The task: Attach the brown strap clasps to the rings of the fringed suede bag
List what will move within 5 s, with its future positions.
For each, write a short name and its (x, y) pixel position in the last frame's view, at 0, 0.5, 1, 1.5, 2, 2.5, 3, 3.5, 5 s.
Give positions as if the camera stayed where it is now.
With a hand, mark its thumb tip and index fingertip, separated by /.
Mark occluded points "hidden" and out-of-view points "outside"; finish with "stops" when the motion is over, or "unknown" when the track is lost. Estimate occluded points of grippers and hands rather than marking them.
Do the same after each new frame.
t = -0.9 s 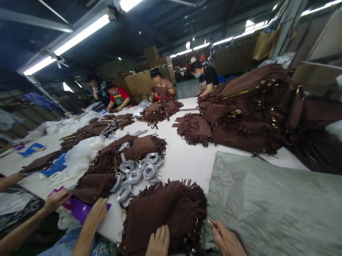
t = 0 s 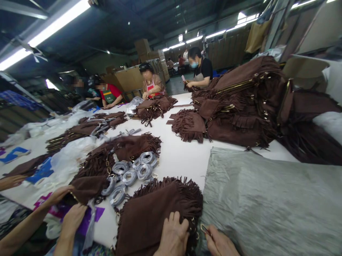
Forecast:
brown strap with gold clasp: (206, 230) (190, 221) (182, 209) (182, 209) (182, 209) (182, 210) (182, 213) (183, 217) (188, 229)
left hand: (180, 231)/(185, 227) (175, 211)/(178, 209) (176, 211)/(181, 213) (176, 211)/(180, 213) (176, 211)/(180, 216) (176, 213)/(180, 218) (176, 218)/(181, 220) (175, 220)/(180, 221) (175, 220)/(179, 223)
right hand: (206, 233)/(207, 240) (192, 223)/(191, 228) (184, 210)/(182, 212) (184, 211)/(181, 214) (180, 206)/(182, 214) (181, 206)/(183, 214) (181, 212)/(183, 219) (181, 214)/(184, 221) (186, 236)/(186, 240)

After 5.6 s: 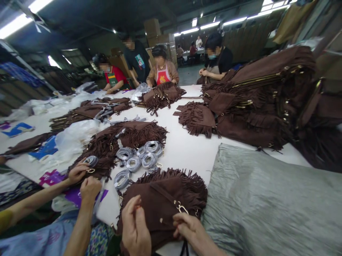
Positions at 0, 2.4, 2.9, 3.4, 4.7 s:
brown strap with gold clasp: hidden (226, 189) (216, 181) (209, 172) (198, 199)
gray-green woven sack: (273, 203) hidden hidden (288, 180) (256, 187)
left hand: (144, 209)/(144, 198) (269, 222)/(276, 196) (242, 203)/(244, 197) (207, 191)/(207, 173) (209, 209)/(210, 206)

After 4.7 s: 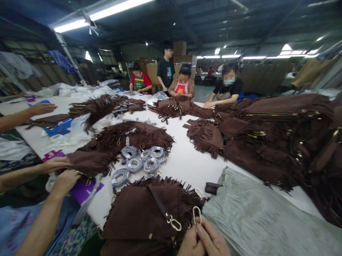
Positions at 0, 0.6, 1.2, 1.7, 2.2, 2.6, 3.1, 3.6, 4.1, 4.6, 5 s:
fringed brown suede bag: (147, 212) (147, 212) (147, 212) (147, 212) (147, 212) (147, 212) (151, 204) stops
brown strap with gold clasp: (197, 219) (195, 231) (187, 250) outside outside (196, 245) (199, 238) (196, 225) (187, 214) (187, 217) (189, 217)
left hand: (208, 234)/(208, 231) (193, 213)/(192, 232) (189, 232)/(189, 250) (184, 247)/(183, 252) (180, 243)/(183, 251) (177, 244)/(181, 228) (180, 229)/(182, 217) (175, 217)/(177, 224) (173, 224)/(177, 228) (175, 218)/(178, 225) (181, 222)/(185, 219)

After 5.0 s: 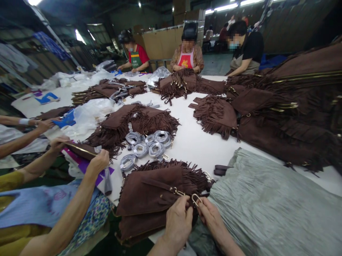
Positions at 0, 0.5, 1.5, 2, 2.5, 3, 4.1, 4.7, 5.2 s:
fringed brown suede bag: (158, 186) (159, 189) (159, 188) (158, 188) (157, 187) (156, 186) (151, 190) stops
brown strap with gold clasp: (197, 201) (216, 212) (197, 197) (195, 197) (195, 198) (193, 206) (199, 176) stops
brown strap with gold clasp: hidden hidden hidden hidden hidden hidden (211, 187) (206, 204) (201, 199)
left hand: (188, 206)/(192, 203) (192, 209)/(194, 206) (193, 202)/(192, 207) (192, 202)/(193, 206) (192, 202)/(193, 208) (190, 203)/(190, 208) (192, 207)/(192, 203) (200, 195)/(204, 206) (189, 203)/(194, 208)
right hand: (199, 201)/(197, 209) (208, 204)/(209, 212) (196, 197)/(198, 205) (195, 197)/(196, 205) (194, 198)/(191, 204) (193, 206)/(193, 215) (216, 188)/(211, 184) (214, 211)/(205, 201) (207, 208)/(202, 199)

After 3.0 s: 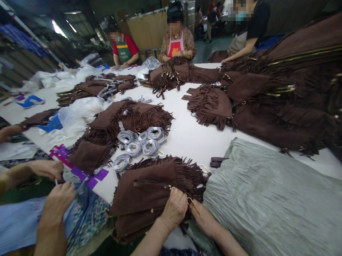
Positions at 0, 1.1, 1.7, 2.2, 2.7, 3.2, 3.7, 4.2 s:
fringed brown suede bag: (150, 186) (144, 191) (144, 191) (144, 191) (144, 191) (144, 191) (144, 191) (147, 187)
brown strap with gold clasp: (190, 201) (195, 170) stops
brown strap with gold clasp: hidden (206, 181) (201, 200) (194, 197) (191, 214) (188, 228) (190, 227) (197, 221)
left hand: (186, 199)/(186, 204) (189, 203)/(188, 199) (194, 191)/(200, 201) (181, 204)/(188, 207) (183, 198)/(188, 218) (187, 210)/(188, 223) (185, 211)/(190, 218) (183, 209)/(178, 194)
right hand: (189, 202)/(190, 210) (211, 182)/(206, 178) (209, 206)/(200, 197) (201, 205)/(197, 195) (197, 227)/(192, 220) (193, 229)/(187, 214) (195, 225)/(192, 226) (200, 218)/(196, 217)

